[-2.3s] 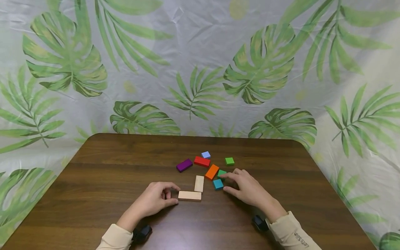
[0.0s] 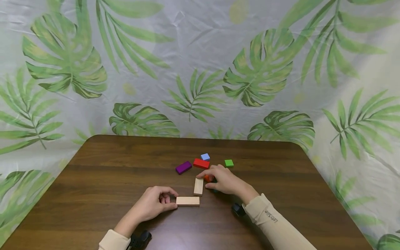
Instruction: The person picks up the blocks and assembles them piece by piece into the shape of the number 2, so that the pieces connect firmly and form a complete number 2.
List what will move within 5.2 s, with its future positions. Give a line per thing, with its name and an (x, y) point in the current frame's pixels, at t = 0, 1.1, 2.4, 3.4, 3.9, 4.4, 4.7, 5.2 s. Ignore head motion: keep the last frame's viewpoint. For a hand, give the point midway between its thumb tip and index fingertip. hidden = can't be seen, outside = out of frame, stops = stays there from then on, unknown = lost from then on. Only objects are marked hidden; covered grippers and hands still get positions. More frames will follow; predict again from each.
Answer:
short plain wooden block: (199, 186) (197, 187) (207, 193) (209, 201) stops
right hand: (204, 181) (201, 182) (215, 191) (217, 200) (218, 203) stops

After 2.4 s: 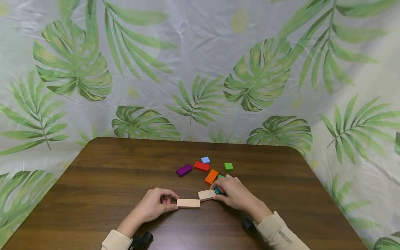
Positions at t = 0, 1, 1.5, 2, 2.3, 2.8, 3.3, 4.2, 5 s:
short plain wooden block: (207, 195) (209, 203) stops
right hand: (215, 193) (217, 202) (218, 205) (218, 206) (218, 207) (217, 207) (216, 202) (220, 174) (218, 174)

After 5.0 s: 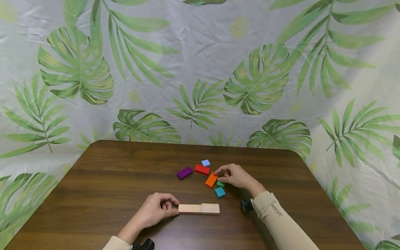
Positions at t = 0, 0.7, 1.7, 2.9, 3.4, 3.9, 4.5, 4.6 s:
orange rectangular block: (211, 180) (211, 180) (208, 181) (199, 184) (196, 187) (195, 187) (189, 190) (188, 190)
right hand: (218, 177) (216, 174) (213, 176) (206, 180) (203, 183) (201, 184) (196, 187) (195, 187)

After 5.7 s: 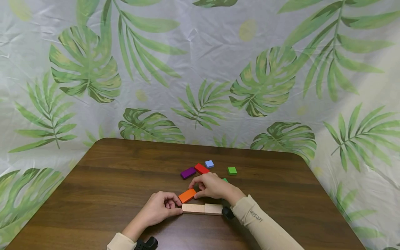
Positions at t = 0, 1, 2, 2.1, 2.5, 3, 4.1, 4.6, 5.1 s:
right hand: (194, 193) (194, 193) (208, 177) (208, 176) (209, 172) (209, 172) (209, 173) (211, 173) (212, 173)

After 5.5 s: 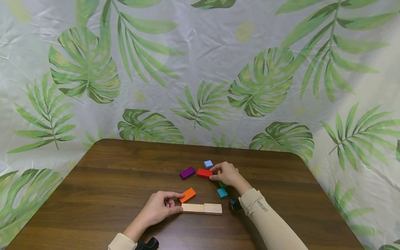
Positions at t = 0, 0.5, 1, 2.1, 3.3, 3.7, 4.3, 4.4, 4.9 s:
red rectangular block: (205, 174) (205, 175) (204, 177) (201, 185) stops
right hand: (212, 174) (212, 174) (211, 175) (207, 181) stops

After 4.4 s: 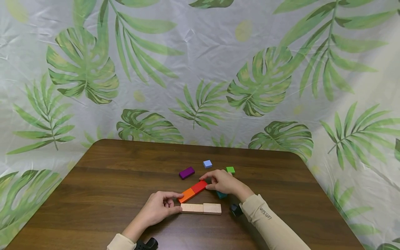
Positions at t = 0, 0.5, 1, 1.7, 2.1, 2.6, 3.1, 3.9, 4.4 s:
teal square block: (221, 194) (221, 194) (221, 194) (221, 191) (221, 191) (222, 190) (223, 189) stops
right hand: (205, 183) (207, 182) (216, 183) (221, 188) (222, 190) (222, 190) (224, 188) (226, 186) (228, 186)

